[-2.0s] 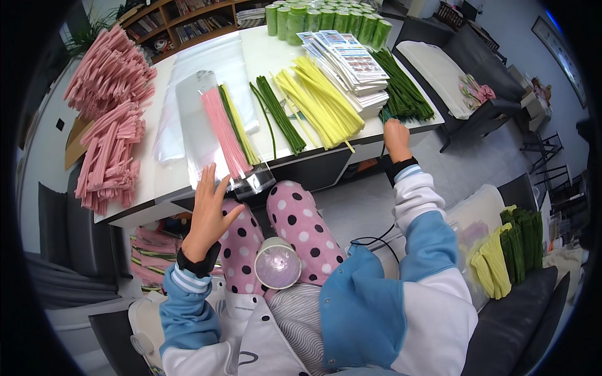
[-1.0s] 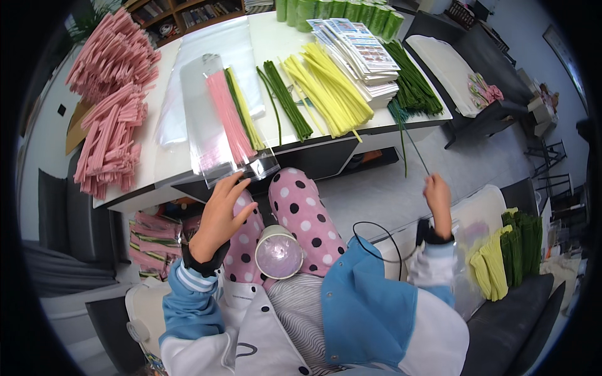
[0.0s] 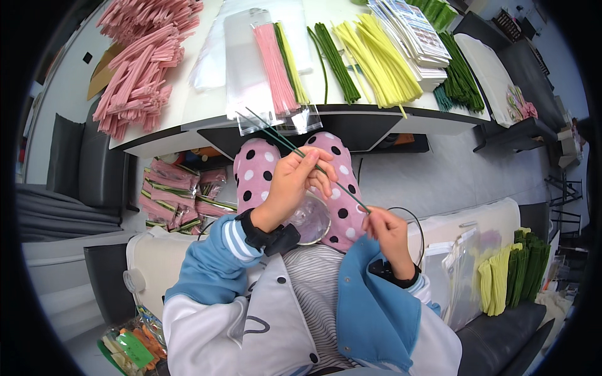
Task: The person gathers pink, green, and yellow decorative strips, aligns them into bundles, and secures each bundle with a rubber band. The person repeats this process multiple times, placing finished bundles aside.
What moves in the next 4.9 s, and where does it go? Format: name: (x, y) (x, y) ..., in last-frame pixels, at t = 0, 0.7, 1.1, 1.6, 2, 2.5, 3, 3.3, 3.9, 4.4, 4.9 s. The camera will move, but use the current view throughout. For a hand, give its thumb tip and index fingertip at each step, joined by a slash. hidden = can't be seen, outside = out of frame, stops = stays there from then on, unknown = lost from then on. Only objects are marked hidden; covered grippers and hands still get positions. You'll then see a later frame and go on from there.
thin green wire stems: (306, 158) (349, 156) (311, 89) (302, 76) hidden hidden hidden hidden hidden hidden hidden
thin adhesive backing strip: hidden hidden hidden hidden hidden hidden hidden (287, 136) (338, 126) (318, 211) hidden
left hand: (313, 150)/(329, 157) (287, 132)/(292, 141) (293, 140)/(298, 149) (285, 138)/(291, 141) (268, 132)/(286, 137) (282, 131)/(289, 137) (279, 134)/(286, 139) (279, 135)/(286, 139) (275, 132)/(279, 137) (275, 130)/(279, 136) (258, 132)/(264, 115)
right hand: (372, 213)/(363, 212) (377, 205)/(372, 214) (323, 127)/(322, 136) (308, 134)/(313, 129) (283, 141)/(285, 138) (288, 143)/(289, 141) (292, 143)/(295, 135) (286, 144)/(288, 138) (372, 121)/(367, 123) (328, 219)/(323, 207) (356, 155)/(352, 131)

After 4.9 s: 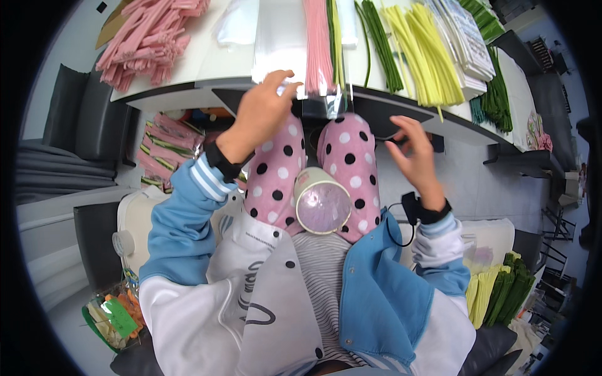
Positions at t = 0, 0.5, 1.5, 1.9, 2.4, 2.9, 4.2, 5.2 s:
clear bag of pink, green and yellow strips: (325, 41) (336, 19) outside outside outside (334, 46) (322, 66) (123, 131)
left hand: (287, 103)/(298, 84) (306, 19)/(306, 14) outside unknown
right hand: (388, 149)/(390, 123) (386, 38)/(391, 34) outside unknown

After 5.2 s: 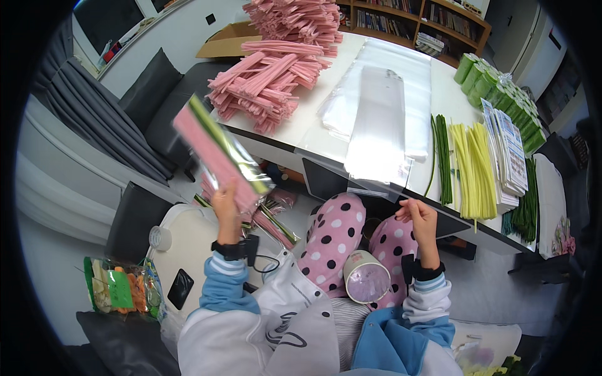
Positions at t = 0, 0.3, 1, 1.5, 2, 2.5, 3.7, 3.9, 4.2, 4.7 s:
clear bag of pink, green and yellow strips: (220, 155) (238, 188) hidden hidden hidden hidden hidden hidden hidden hidden
bundle of pink strips: (280, 48) (280, 48) (286, 52) (312, 25) (434, 208) (385, 200) (407, 163) (410, 171) (408, 176) (409, 180)
bunch of dark green strips: (444, 160) (444, 160) (444, 160) (444, 160) (444, 160) (444, 160) (442, 184) (440, 186) (440, 187) (436, 188)
left hand: (234, 182)/(236, 185) (208, 148)/(185, 150) (304, 57)/(310, 48) (337, 36)/(343, 28) (408, 269)/(424, 267) (409, 181)/(415, 179) (426, 146)/(430, 139) (429, 158)/(435, 155) (430, 164)/(437, 160) (429, 167)/(434, 167)
right hand: (411, 201)/(401, 204) (425, 203)/(414, 207) (424, 210)/(415, 213) (429, 213)/(419, 216) (432, 223)/(415, 209) (383, 232)/(377, 222) (424, 242)/(427, 237) (421, 245)/(425, 237) (416, 247)/(424, 234) (415, 241)/(428, 230)

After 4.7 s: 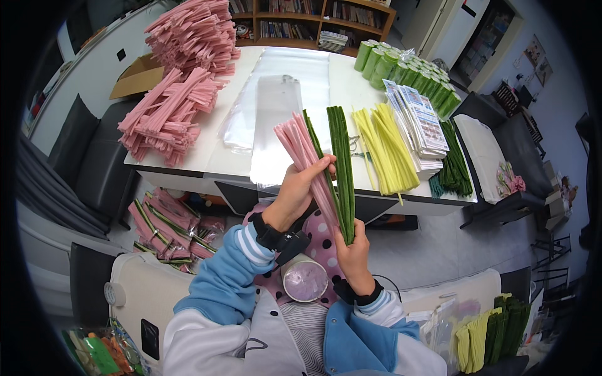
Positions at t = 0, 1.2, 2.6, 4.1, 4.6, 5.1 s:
bundle of pink strips: (312, 176) (310, 176) (309, 181) (309, 186) (306, 187) (303, 191)
bunch of dark green strips: (342, 176) (342, 176) (347, 181) (333, 182) (335, 183) (358, 182)
few dark green strips: hidden (322, 165) (326, 175) (323, 181) (320, 185) (318, 188)
left hand: (326, 159)/(332, 157) (323, 166)/(323, 159) (324, 168)/(329, 161) (327, 170)/(325, 164) (321, 169)/(323, 167) (311, 165)/(315, 161)
right hand: (337, 231)/(347, 217) (340, 230)/(343, 225) (338, 233)/(338, 223) (333, 232)/(337, 228) (334, 232)/(336, 227) (347, 221)/(344, 219)

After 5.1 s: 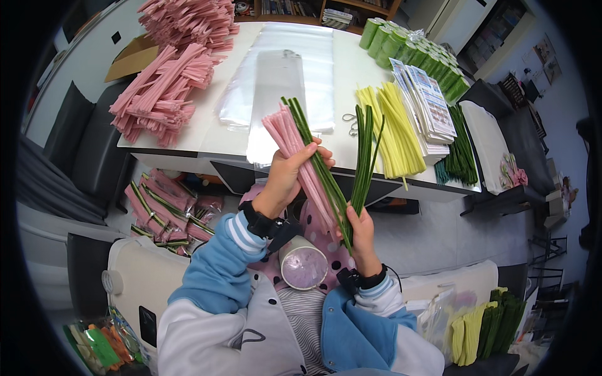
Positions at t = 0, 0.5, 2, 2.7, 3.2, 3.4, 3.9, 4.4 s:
bundle of pink strips: (303, 172) (281, 164) (296, 164) (302, 157) (303, 164) (303, 164) (310, 172) (320, 177)
bunch of dark green strips: (363, 164) (368, 110) (349, 125) stops
few dark green strips: (320, 170) (297, 164) (309, 163) (318, 155) (315, 160) (314, 160) (326, 161) (352, 157)
few yellow strips: hidden hidden (406, 120) (340, 150) (327, 156) (326, 159) (336, 169) (343, 182)
left hand: (313, 144)/(317, 140) (286, 136)/(289, 131) (304, 131)/(309, 131) (309, 126)/(316, 124) (315, 137)/(323, 132) (317, 141)/(326, 137) (336, 167)/(342, 163) (344, 191)/(349, 174)
right hand: (350, 206)/(346, 203) (366, 148)/(372, 143) (401, 146)/(397, 149) (349, 193)/(347, 196) (332, 209)/(330, 209) (329, 211)/(329, 212) (327, 219)/(329, 218) (374, 154)/(379, 110)

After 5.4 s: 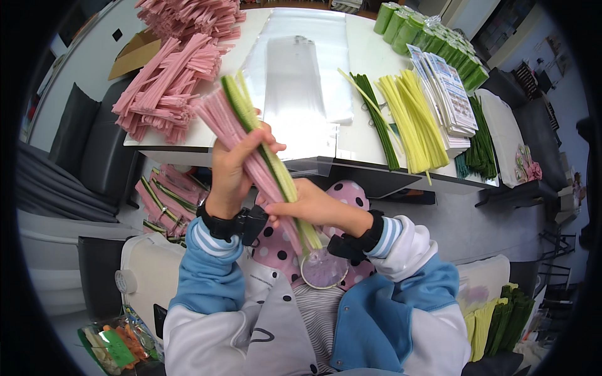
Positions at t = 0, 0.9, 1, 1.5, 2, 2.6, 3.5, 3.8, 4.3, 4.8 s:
bundle of pink strips: (256, 169) (241, 176) (245, 175) (269, 185) (277, 202) (281, 199) (289, 195) (298, 204) stops
few dark green strips: (263, 156) (251, 177) (256, 175) (278, 188) (287, 206) (291, 207) (296, 199) (306, 211) stops
few yellow strips: (276, 164) (258, 177) (263, 176) (284, 188) (293, 207) (297, 209) (303, 202) (313, 212) stops
empty clear plastic bag: (295, 99) (284, 100) (283, 99) (283, 97) (295, 99) (329, 102) (326, 119) (331, 114) (320, 126) (312, 123)
left hand: (256, 130)/(257, 111) (241, 133)/(244, 125) (249, 131)/(252, 125) (284, 145)/(291, 142) (302, 166)/(305, 169) (313, 165)/(313, 158) (314, 158)/(317, 156) (324, 167)/(328, 170) (308, 227)/(313, 222) (312, 217)/(315, 215)
right hand: (267, 211)/(262, 204) (302, 160)/(295, 147) (302, 159)/(296, 145) (296, 148)/(297, 146) (304, 130)/(304, 129) (319, 135)/(318, 132) (329, 149)/(338, 135) (329, 149)/(310, 153) (315, 157)/(303, 157) (319, 163)/(306, 164)

